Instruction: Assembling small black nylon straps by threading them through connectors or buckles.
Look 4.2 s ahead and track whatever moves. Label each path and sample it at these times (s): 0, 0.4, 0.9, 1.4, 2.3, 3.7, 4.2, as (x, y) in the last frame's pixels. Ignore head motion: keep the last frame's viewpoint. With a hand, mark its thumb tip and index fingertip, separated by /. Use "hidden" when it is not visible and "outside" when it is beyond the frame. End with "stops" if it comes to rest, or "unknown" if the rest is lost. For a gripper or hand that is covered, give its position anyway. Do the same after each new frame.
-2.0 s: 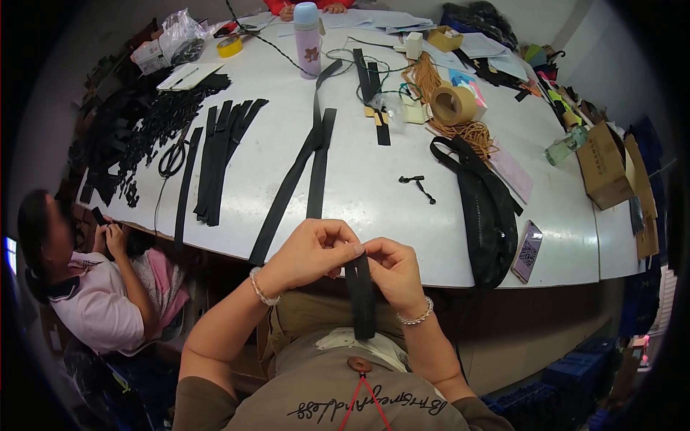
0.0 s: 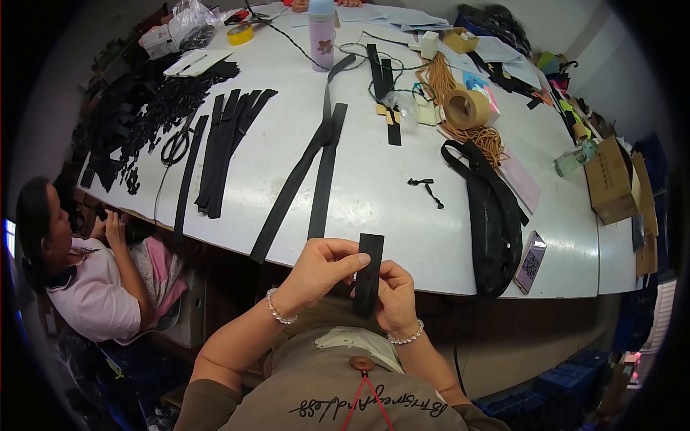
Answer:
black zipper strip: (368, 275) (367, 277) (363, 270) (362, 266) (351, 256) (226, 160) (234, 159)
black zipper strip: (289, 191) (289, 191) (289, 191) (289, 191) (289, 191) (289, 191) (314, 165)
left hand: (367, 260)/(371, 263) (367, 261)/(371, 262) (362, 247)/(367, 246) (359, 241)/(364, 241) (350, 209)/(351, 219) (223, 132)/(220, 136) (296, 194)/(293, 186)
right hand: (372, 277)/(369, 272) (372, 278)/(367, 272) (369, 269)/(364, 265) (368, 265)/(365, 260) (358, 266)/(356, 262) (342, 299)/(334, 291) (431, 191)/(438, 188)

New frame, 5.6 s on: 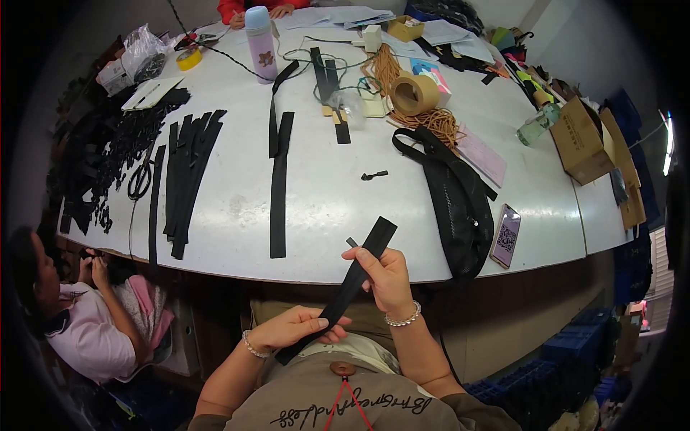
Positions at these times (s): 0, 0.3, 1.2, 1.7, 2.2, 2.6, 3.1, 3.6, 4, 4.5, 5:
black zipper strip: (345, 293) (345, 293) (277, 287) (323, 300) (327, 298) (326, 289) (323, 291) (328, 284) (327, 275) (334, 285) (326, 285)
small black zipper slider with pull tab: (353, 244) (353, 243) (349, 251) (347, 255) (346, 254) (342, 257) (325, 265) (347, 260) (363, 256) (363, 250) (351, 258)
left hand: (329, 321)/(345, 322) (328, 322)/(343, 323) (247, 237)/(257, 233) (334, 291)/(341, 290) (335, 287)/(344, 288) (336, 273)/(338, 269) (330, 276)/(327, 272) (327, 274)/(321, 269) (325, 275)/(318, 255) (341, 277)/(342, 266) (336, 274)/(337, 265)
right hand: (361, 251)/(348, 259) (362, 250)/(350, 256) (358, 314)/(358, 296) (355, 266)/(349, 273) (353, 267)/(350, 273) (346, 275)/(346, 273) (342, 271)/(337, 272) (357, 262)/(351, 271) (373, 259)/(366, 239) (358, 267)/(359, 252) (351, 271)/(349, 262)

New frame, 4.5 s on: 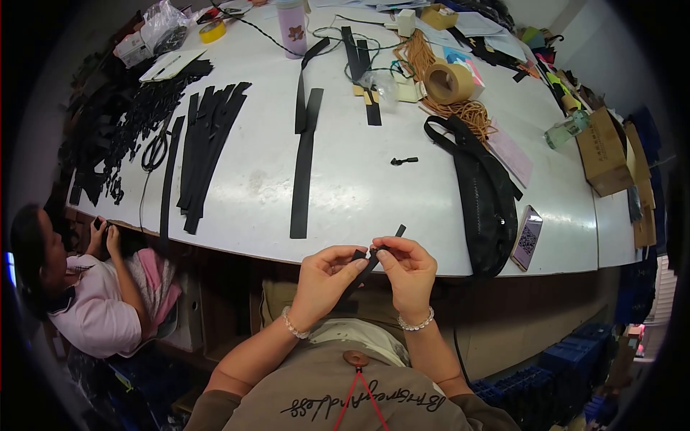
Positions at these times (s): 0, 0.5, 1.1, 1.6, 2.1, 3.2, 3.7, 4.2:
black zipper strip: (359, 274) (351, 273) (345, 265) (348, 268) (365, 279) (360, 282) (364, 284) (367, 286)
small black zipper slider with pull tab: (392, 239) (380, 246) (380, 247) (378, 253) (380, 253) (371, 264) (376, 270) (378, 273)
left hand: (364, 264)/(365, 253) (358, 261)/(360, 252) (359, 264)/(358, 256) (362, 270)/(359, 261) (360, 275)/(363, 267) (360, 276)/(358, 272) (363, 279)/(360, 277) (366, 282)/(363, 279)
right hand: (382, 255)/(385, 240) (374, 259)/(374, 250) (375, 259)/(370, 255) (372, 272)/(368, 263) (383, 266)/(375, 257) (373, 269)/(372, 258) (375, 277)/(376, 265) (378, 279)/(379, 267)

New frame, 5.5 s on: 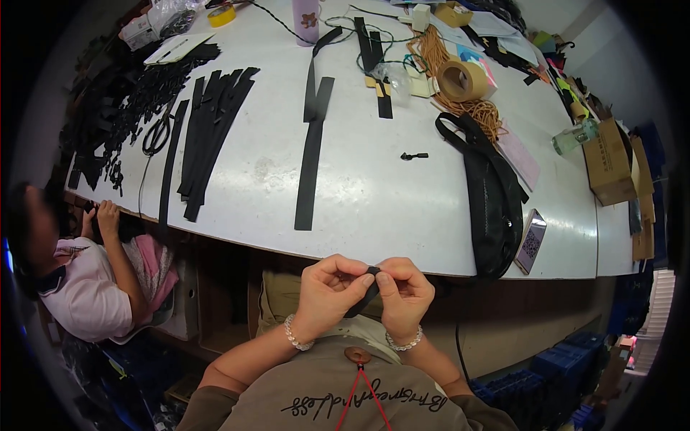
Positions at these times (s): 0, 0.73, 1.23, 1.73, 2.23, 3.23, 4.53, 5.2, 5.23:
black zipper strip: (364, 296) (365, 298) (362, 290) (364, 288) (349, 273) (342, 292) (348, 278) stops
small black zipper slider with pull tab: (374, 270) (376, 276) (374, 271) (373, 267) (367, 246) hidden hidden hidden hidden
left hand: (371, 280)/(367, 271) (370, 286)/(365, 278) (369, 279)/(363, 271) (364, 278)/(361, 269) (344, 252)/(351, 235) (342, 274)/(351, 261) (354, 275)/(348, 256) (357, 274)/(360, 257) (357, 274)/(361, 257)
right hand: (379, 276)/(384, 273) (378, 282)/(380, 271) (374, 278)/(375, 266) (374, 273)/(377, 262) (373, 264)/(377, 259) (369, 273)/(367, 265) (367, 274)/(365, 264) (368, 271)/(372, 262) (369, 270)/(373, 261)

